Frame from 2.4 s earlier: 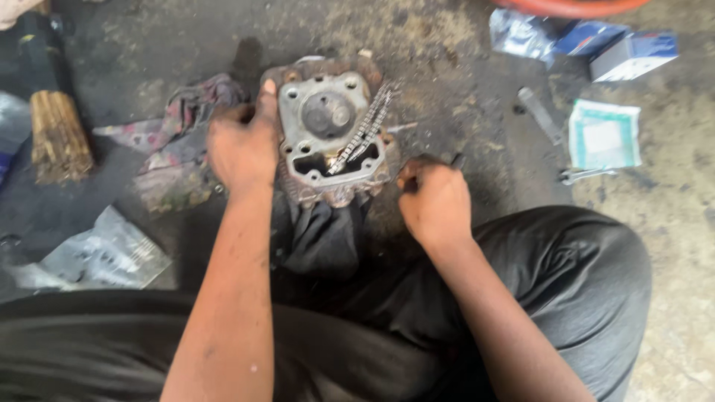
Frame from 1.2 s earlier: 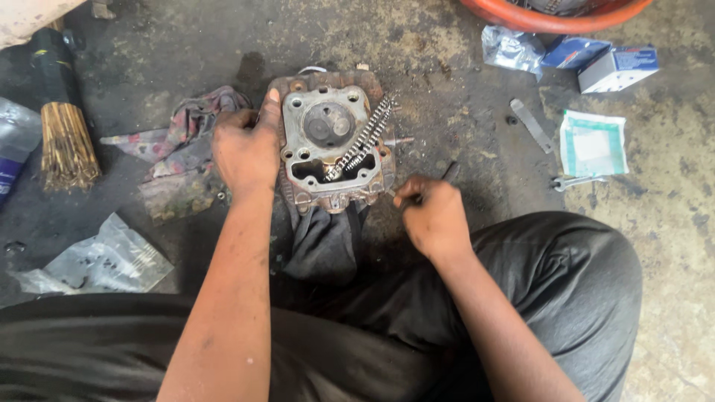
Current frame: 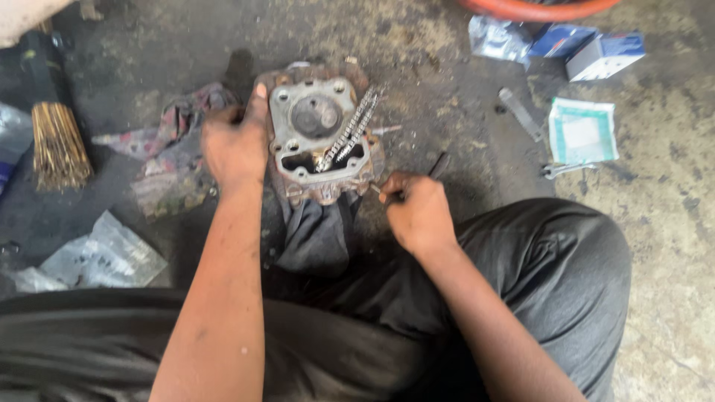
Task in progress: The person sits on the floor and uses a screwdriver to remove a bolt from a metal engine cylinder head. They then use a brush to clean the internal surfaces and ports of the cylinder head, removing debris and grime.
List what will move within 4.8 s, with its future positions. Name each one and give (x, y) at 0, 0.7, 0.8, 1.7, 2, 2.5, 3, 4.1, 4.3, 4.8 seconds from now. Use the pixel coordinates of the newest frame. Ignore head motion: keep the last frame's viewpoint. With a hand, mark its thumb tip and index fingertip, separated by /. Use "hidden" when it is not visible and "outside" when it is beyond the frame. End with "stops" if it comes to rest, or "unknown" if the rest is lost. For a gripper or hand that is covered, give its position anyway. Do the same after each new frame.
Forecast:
metal engine cylinder head with timing chain: (320, 132) (317, 141) (318, 138) (316, 135) (317, 135) (316, 134) (310, 137) (311, 128) (313, 126) (301, 133)
small green-handled screwdriver: (385, 192) (427, 175) (409, 189) (381, 194) (406, 185) (381, 179) (420, 154) (412, 168) (392, 167) (376, 167)
left hand: (264, 90)/(245, 113) (256, 100)/(245, 134) (258, 98)/(241, 130) (256, 96)/(239, 126) (260, 95)/(238, 127) (257, 96)/(238, 130) (250, 99)/(226, 127) (259, 77)/(239, 80) (328, 85)/(262, 60) (344, 106)/(274, 62)
right hand: (390, 196)/(384, 192) (431, 173)/(425, 167) (410, 185)/(405, 181) (389, 200)/(381, 193) (402, 188)/(393, 183) (381, 189)/(380, 188) (414, 159)/(410, 160) (408, 139)/(398, 146) (385, 147)/(377, 155) (382, 178)/(363, 143)

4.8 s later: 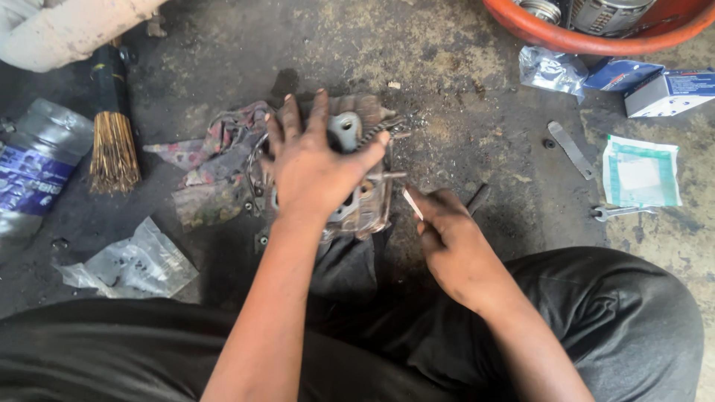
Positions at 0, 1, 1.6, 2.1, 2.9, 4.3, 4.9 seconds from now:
metal engine cylinder head with timing chain: (341, 168) (354, 166) (355, 165) (352, 167) (355, 167) (346, 168) (338, 174)
small green-handled screwdriver: (418, 212) (414, 224) (409, 229) (406, 231) (406, 218) hidden (449, 223)
left hand: (389, 145)/(320, 94) (408, 153)/(346, 93) (411, 152)/(348, 91) (408, 151)/(348, 92) (411, 155)/(349, 94) (315, 107)/(289, 119) (240, 119)/(236, 147)
right hand: (423, 223)/(406, 185) (426, 229)/(419, 221) (425, 227)/(422, 221) (425, 229)/(422, 225) (422, 218)/(418, 213) (424, 206)/(412, 192) (423, 211)/(406, 187)

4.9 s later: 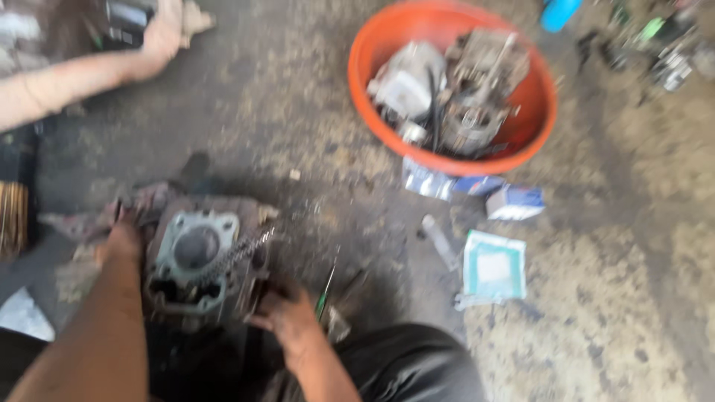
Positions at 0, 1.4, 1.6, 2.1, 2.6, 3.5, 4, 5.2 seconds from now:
metal engine cylinder head with timing chain: (206, 259) (228, 241) (229, 237) (229, 237) (163, 250) (195, 271) (225, 291) (224, 262)
dark flat metal scraper: (353, 288) (353, 288) (353, 288) (353, 288) (353, 288) (346, 284) (342, 264) (277, 227)
thin white strip: hidden (214, 174) (222, 166) (225, 187) (209, 196) (168, 218) hidden hidden
left hand: (121, 204)/(120, 228) (152, 215)/(147, 226) (155, 212)/(153, 223) (138, 201)/(128, 207) (94, 230)/(107, 203) (110, 279)/(146, 271) (203, 223)/(198, 236) (188, 209)/(197, 188)
right hand: (266, 296)/(260, 273) (274, 283)/(268, 265) (280, 274)/(271, 263) (285, 277)/(275, 268) (305, 282)/(296, 274) (322, 302)/(347, 293) (325, 283)/(330, 280) (259, 257)/(255, 248)

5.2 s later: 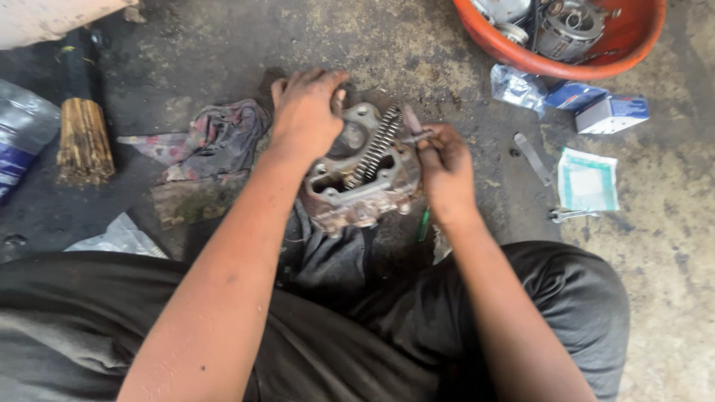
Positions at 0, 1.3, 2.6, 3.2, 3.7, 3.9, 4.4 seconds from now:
metal engine cylinder head with timing chain: (357, 162) (364, 147) (347, 148) (355, 154) (350, 140) (376, 156) (367, 160)
dark flat metal scraper: (413, 125) (586, 88) hidden hidden hidden hidden hidden
left hand: (336, 98)/(343, 76) (410, 148)/(369, 110) (397, 163)/(386, 131) (389, 157)/(358, 139) (386, 142)/(352, 118) (412, 177)/(378, 140) (410, 205)/(389, 142)
right hand: (420, 146)/(415, 137) (627, 100)/(616, 95) (409, 325)/(417, 297) (415, 351)/(419, 325) (486, 383)/(488, 353) (553, 389)/(554, 361) outside

